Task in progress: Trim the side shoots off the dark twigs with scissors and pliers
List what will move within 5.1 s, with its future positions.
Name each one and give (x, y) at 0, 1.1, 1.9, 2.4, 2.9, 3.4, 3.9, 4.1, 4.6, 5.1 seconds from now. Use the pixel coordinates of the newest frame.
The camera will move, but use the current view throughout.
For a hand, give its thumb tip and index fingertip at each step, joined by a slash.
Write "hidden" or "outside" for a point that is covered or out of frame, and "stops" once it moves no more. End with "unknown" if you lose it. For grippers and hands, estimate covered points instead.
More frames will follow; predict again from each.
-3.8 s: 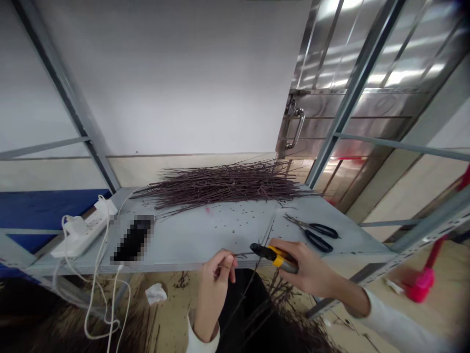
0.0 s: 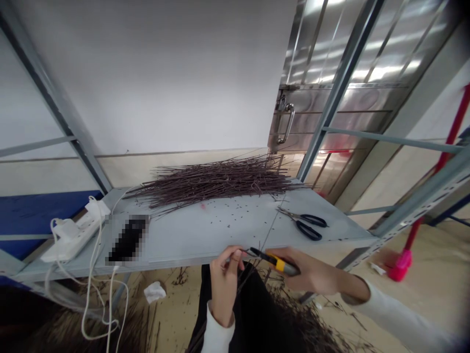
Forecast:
yellow-handled pliers: (278, 262) (279, 255) (284, 242) (283, 260) (280, 263) (282, 243) (277, 261) (280, 280) (286, 260) (285, 246)
left hand: (242, 248)/(248, 256) (242, 249)/(248, 261) (249, 254)/(254, 271) (245, 254)/(250, 268) (253, 253)/(256, 268) (244, 251)/(248, 268) (245, 250)/(248, 264) (245, 248)/(249, 257) (241, 251)/(247, 265) (246, 250)/(253, 259)
right hand: (289, 282)/(279, 275) (286, 274)/(282, 265) (297, 244)/(287, 237) (291, 275)/(289, 270) (285, 290)/(284, 278) (293, 243)/(287, 238) (281, 283)/(283, 275) (292, 310)/(285, 295) (293, 272)/(290, 263) (283, 259)/(286, 256)

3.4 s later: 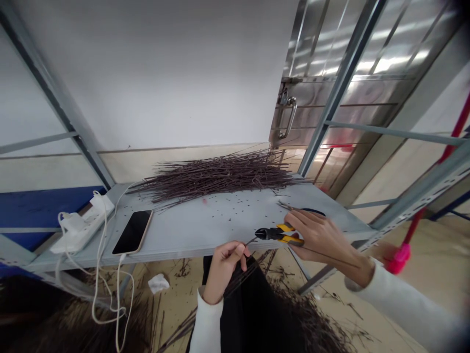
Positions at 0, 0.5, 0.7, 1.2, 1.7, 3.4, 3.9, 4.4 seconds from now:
yellow-handled pliers: (282, 234) (277, 251) (279, 268) (285, 250) (285, 237) (288, 256) (281, 235) (279, 232)
dark twig: (248, 243) (248, 241) (249, 244) (247, 243) (253, 238) (249, 244) (256, 241) (259, 241)
left hand: (246, 242)/(249, 258) (246, 240)/(249, 254) (246, 238)/(250, 248) (242, 241)/(248, 254) (247, 240)/(254, 249) (242, 239)/(247, 258) (251, 246)/(258, 263) (262, 246)/(261, 264)
right hand: (293, 234)/(287, 229) (281, 271)/(282, 263) (291, 295)/(284, 282) (292, 261)/(290, 253) (283, 249)/(286, 246) (294, 268)/(291, 265) (287, 245)/(287, 239) (279, 239)/(279, 234)

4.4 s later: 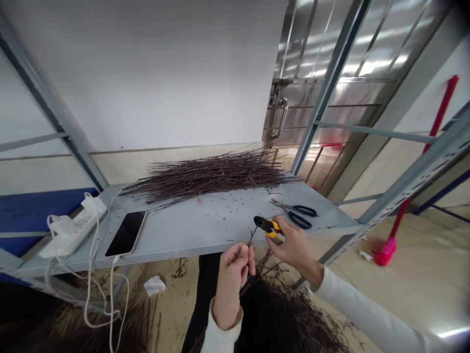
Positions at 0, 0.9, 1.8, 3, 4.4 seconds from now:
yellow-handled pliers: (271, 229) (270, 236) (284, 225) (284, 246) (273, 231)
left hand: (253, 243)/(253, 260) (250, 244)/(247, 258) (257, 241)/(256, 262) (242, 238)/(245, 261) (238, 237)/(241, 256)
right hand: (271, 236)/(271, 232) (273, 258)/(273, 248) (293, 223)/(288, 222) (286, 268)/(282, 259) (276, 235)/(274, 229)

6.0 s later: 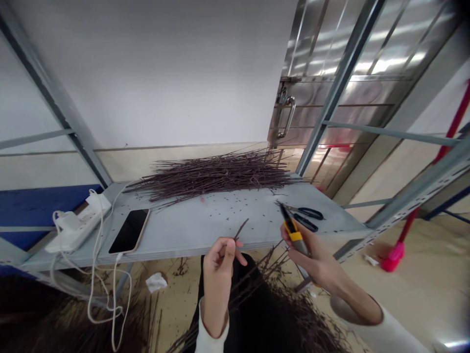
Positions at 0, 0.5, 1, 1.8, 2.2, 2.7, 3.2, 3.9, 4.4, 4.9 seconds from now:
yellow-handled pliers: (294, 233) (268, 237) (282, 209) (248, 208) stops
dark twig: (239, 232) (240, 235) (225, 230) (220, 226) (221, 227) (225, 229) (218, 232) (216, 216) (219, 218) (208, 207)
dark twig: hidden hidden hidden hidden hidden hidden hidden hidden (233, 210) (217, 185)
small bunch of dark twigs: (250, 282) (250, 282) (250, 282) (250, 282) (250, 282) (252, 281) (268, 293) (237, 230) (239, 220) (273, 233)
left hand: (234, 238)/(242, 247) (236, 239)/(243, 248) (224, 236)/(230, 247) (221, 236)/(223, 242) (222, 237)/(224, 242) (225, 238)/(227, 246) (221, 246)/(223, 254) (222, 234)/(218, 226) (224, 232)/(222, 237) (216, 211)/(216, 219)
right hand: (286, 250)/(288, 244) (270, 252)/(266, 245) (279, 221)/(280, 216) (247, 210)/(247, 203) (267, 254)/(272, 265) (252, 267)/(251, 270) (266, 285)/(259, 289) (226, 230)/(225, 235) (226, 228)/(225, 235) (312, 222)/(307, 217)

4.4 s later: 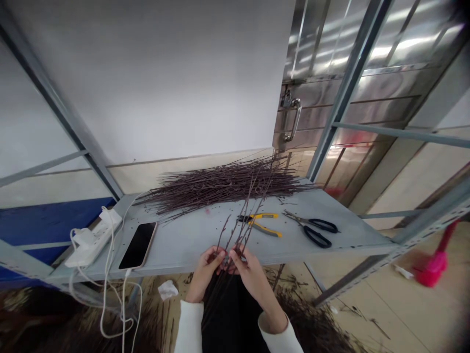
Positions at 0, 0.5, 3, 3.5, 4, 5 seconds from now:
dark-handled scissors: (311, 228) (311, 228) (272, 217) (274, 220) (274, 222) (278, 223)
dark twig: (222, 235) (210, 225) hidden hidden hidden hidden
dark twig: (236, 227) (219, 202) hidden hidden hidden (234, 233)
small bunch of dark twigs: (236, 250) (280, 251) (323, 287) stops
left hand: (227, 251)/(226, 256) (218, 230)/(219, 237) unknown
right hand: (229, 248)/(229, 253) (324, 237)/(319, 230) (259, 221)/(259, 218) (260, 226)/(261, 220) (257, 230)/(261, 219) (263, 222)/(280, 218)

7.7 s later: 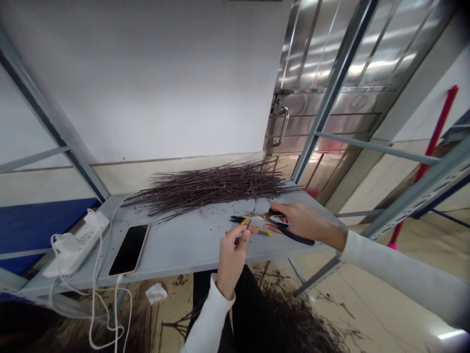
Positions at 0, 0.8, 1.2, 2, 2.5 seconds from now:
dark-handled scissors: (281, 224) (285, 233) (277, 228) (277, 235) (308, 219)
dark twig: (250, 221) (251, 220) (246, 221) (248, 226) (228, 221)
left hand: (249, 228)/(257, 231) (246, 231)/(254, 223) (242, 236)/(250, 224) (244, 238)/(257, 234) (228, 230)/(235, 230)
right hand: (265, 225)/(274, 220) (265, 235)/(277, 231) (261, 227)/(270, 219) (262, 236)/(271, 230) (294, 221)/(303, 215)

